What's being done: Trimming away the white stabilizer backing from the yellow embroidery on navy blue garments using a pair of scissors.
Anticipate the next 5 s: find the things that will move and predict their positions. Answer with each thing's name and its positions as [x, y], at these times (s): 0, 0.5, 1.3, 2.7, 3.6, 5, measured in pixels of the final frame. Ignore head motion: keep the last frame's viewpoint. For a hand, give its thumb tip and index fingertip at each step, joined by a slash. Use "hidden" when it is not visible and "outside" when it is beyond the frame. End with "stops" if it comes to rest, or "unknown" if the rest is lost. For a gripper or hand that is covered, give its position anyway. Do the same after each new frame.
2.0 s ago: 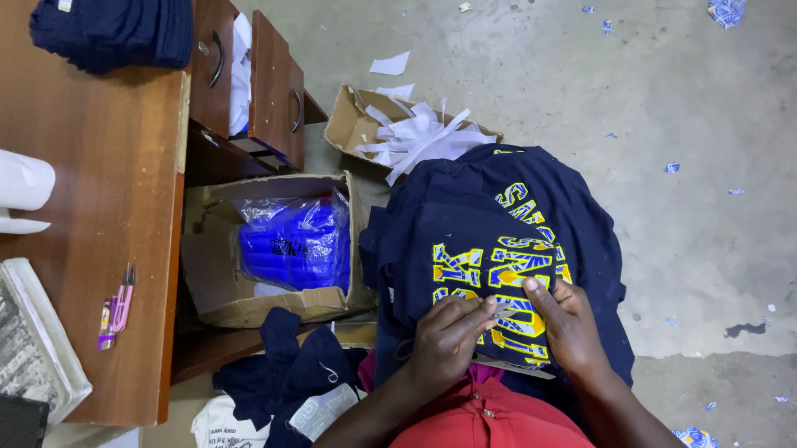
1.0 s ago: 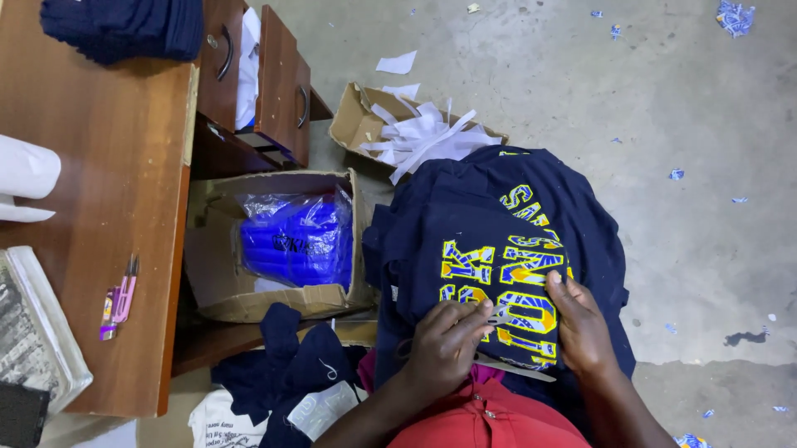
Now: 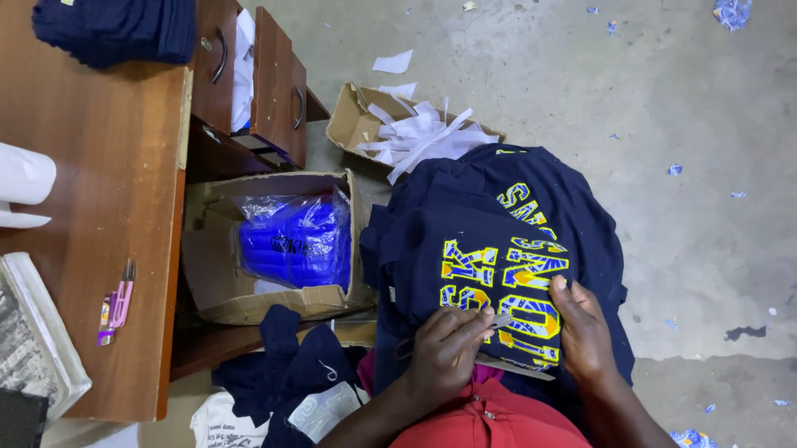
navy garment with yellow embroidery and white backing: [493, 281] [481, 278] [473, 264] [494, 292] [501, 297] [491, 280]
red thread snips: [494, 324] [449, 291] hidden [431, 310] [419, 302] [402, 272]
left hand: [486, 332]/[494, 311] [477, 299]/[460, 263] [421, 258]/[426, 234] [442, 305]/[447, 309] [438, 299]/[444, 306] [413, 261]/[423, 257]
right hand: [560, 278]/[531, 281] [513, 330]/[510, 274] [520, 273]/[489, 264] [543, 254]/[543, 224] [549, 259]/[545, 241] [524, 305]/[511, 296]

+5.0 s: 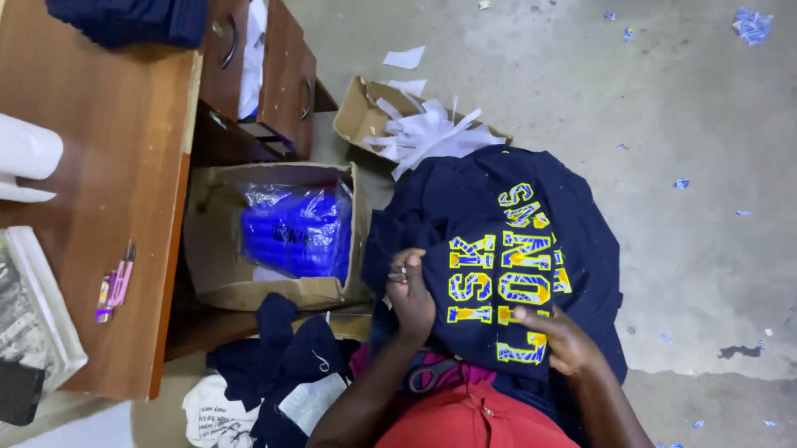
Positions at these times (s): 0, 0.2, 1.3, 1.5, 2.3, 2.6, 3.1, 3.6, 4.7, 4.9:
navy garment with yellow embroidery and white backing: [492, 286] [498, 286] [509, 282] [510, 282] [514, 284] [517, 284] stops
red thread snips: [403, 273] [414, 280] [474, 322] [491, 321] [481, 301] [485, 302] stops
left hand: [415, 263]/[425, 259] [408, 262]/[406, 236] [495, 314]/[499, 302] [485, 315]/[495, 309] [470, 323]/[477, 289] [470, 326]/[481, 297] [478, 321]/[485, 293] [476, 320]/[480, 289] [472, 328]/[482, 292] [476, 328]/[484, 293]
right hand: [522, 313]/[510, 303] [540, 313]/[524, 302] [547, 316]/[537, 299] [546, 318]/[537, 305] [561, 312]/[541, 299] [562, 308]/[543, 297] [559, 312]/[547, 294] [559, 318]/[545, 300] [556, 334]/[543, 314] [557, 331]/[545, 308]

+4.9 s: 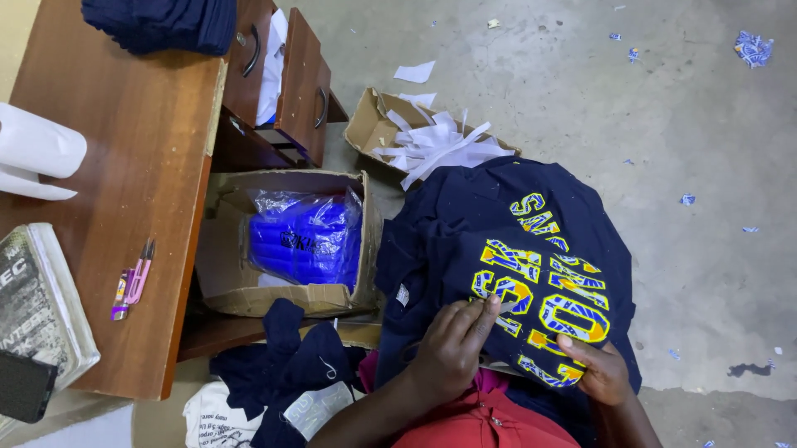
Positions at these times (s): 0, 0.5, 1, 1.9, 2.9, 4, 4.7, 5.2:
navy garment with yellow embroidery and white backing: [529, 294] [520, 280] [521, 278] [521, 278] [487, 315] [484, 301] [448, 266] [444, 264]
red thread snips: [499, 305] [506, 337] [509, 336] [511, 335] [470, 362] [144, 314] stops
left hand: [487, 333]/[495, 298] [496, 352]/[500, 322] [497, 353]/[502, 323] [500, 351]/[504, 322] [455, 338]/[478, 326] [391, 315]/[401, 315] [498, 334]/[510, 303] [443, 284]/[447, 273]
right hand: [565, 339]/[553, 316] [558, 300]/[550, 291] [560, 299]/[546, 294] [559, 300]/[550, 295] [522, 383]/[505, 358] [544, 312]/[570, 302] [522, 291]/[503, 279] [488, 303]/[486, 305]

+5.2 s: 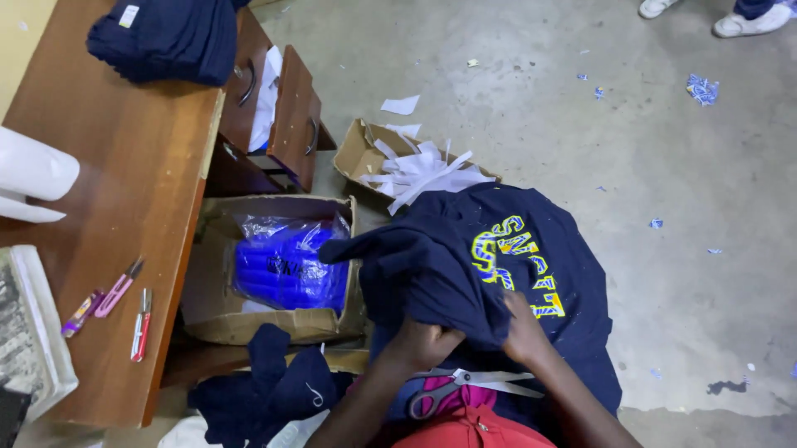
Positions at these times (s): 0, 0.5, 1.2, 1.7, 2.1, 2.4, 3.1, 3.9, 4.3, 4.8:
navy garment with yellow embroidery and white backing: [436, 274] [470, 282] [453, 273] [470, 282] [469, 270] [444, 283] [466, 271] [469, 279] [469, 291] [469, 292]
left hand: [436, 294]/[439, 283] [453, 288]/[452, 279] [461, 301]/[464, 284] [450, 300]/[451, 290] [443, 284]/[450, 268] [376, 267]/[389, 256] [471, 309]/[471, 291] [424, 280]/[427, 277] [413, 292]/[423, 282] [384, 292]/[380, 284]
right hand: [480, 309]/[479, 312] [559, 269]/[543, 273] [516, 264]/[510, 239] [548, 284]/[545, 263] [493, 312]/[494, 296] [495, 309]/[497, 300] [547, 245]/[532, 237] [539, 299]/[543, 296] [530, 298]/[522, 278] [551, 280]/[549, 282]

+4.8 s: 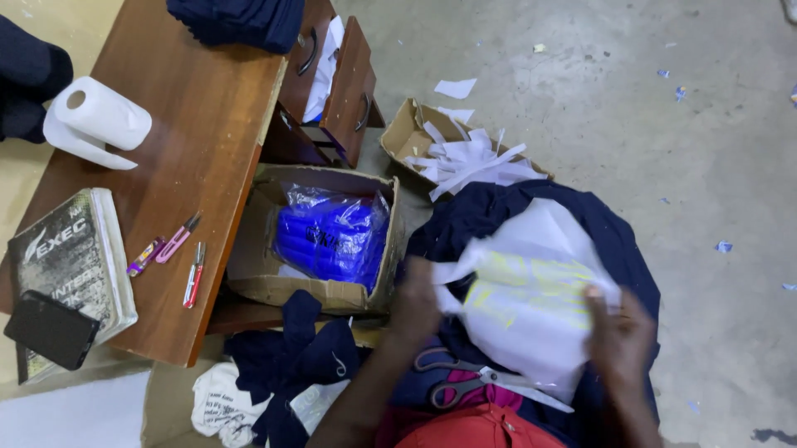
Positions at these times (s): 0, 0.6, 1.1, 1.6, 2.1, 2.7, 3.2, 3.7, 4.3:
navy garment with yellow embroidery and white backing: [511, 292] [510, 278] [516, 281] [498, 282] [503, 267] [519, 282] [522, 297] [516, 277] [501, 275]
large dark-handled scissors: [486, 377] [486, 377] [486, 377] [486, 377] [486, 377] hidden hidden [465, 365] [454, 379]
torn white stabilizer strips: hidden [533, 269] [637, 285] [657, 299] [540, 275] [478, 157] [448, 165] stops
left hand: [425, 278]/[422, 269] [518, 298]/[518, 269] [572, 306]/[569, 290] [560, 307]/[559, 278] [548, 268]/[559, 276] [482, 194]/[487, 191] [455, 190]/[454, 193] [443, 394]/[447, 390] [426, 379]/[424, 358]
right hand: [600, 295]/[596, 298] [567, 300]/[561, 276] [594, 312]/[579, 319] [770, 401]/[772, 392] [604, 264]/[610, 268] [599, 251]/[581, 252] [607, 371]/[588, 353] [590, 345]/[578, 328] [618, 298]/[595, 306]

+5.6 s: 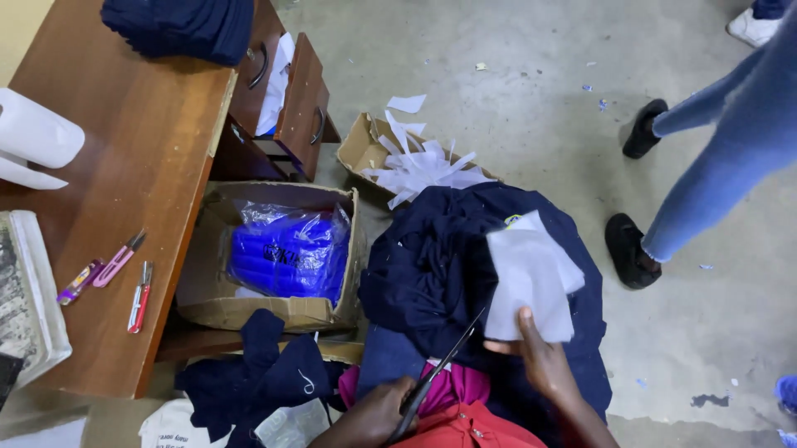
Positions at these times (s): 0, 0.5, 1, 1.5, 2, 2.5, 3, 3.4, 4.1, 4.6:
navy garment with yellow embroidery and white backing: [471, 271] [472, 267] [469, 265] [468, 267] [463, 274] [469, 272] [465, 269] [465, 271] [485, 297] [513, 287]
large dark-handled scissors: [438, 367] [447, 367] [446, 367] [446, 361] [466, 333] [471, 334] [465, 323] [463, 320] [426, 249] [521, 226]
left hand: [413, 424]/[415, 405] [424, 420]/[424, 404] [425, 421]/[421, 403] [434, 412]/[424, 402] [454, 382]/[442, 367] [461, 383]/[451, 372] [458, 380]/[453, 373] [456, 370]/[442, 370] [422, 283]/[411, 255] [530, 254]/[526, 231]
right hand: [528, 310]/[508, 316] [506, 296]/[506, 284] [521, 275]/[501, 285] [510, 292]/[494, 303] [486, 336]/[475, 363] [488, 347]/[473, 354] [491, 352]/[475, 358] [486, 356]/[467, 357] [532, 379]/[523, 370] [593, 322]/[603, 343]

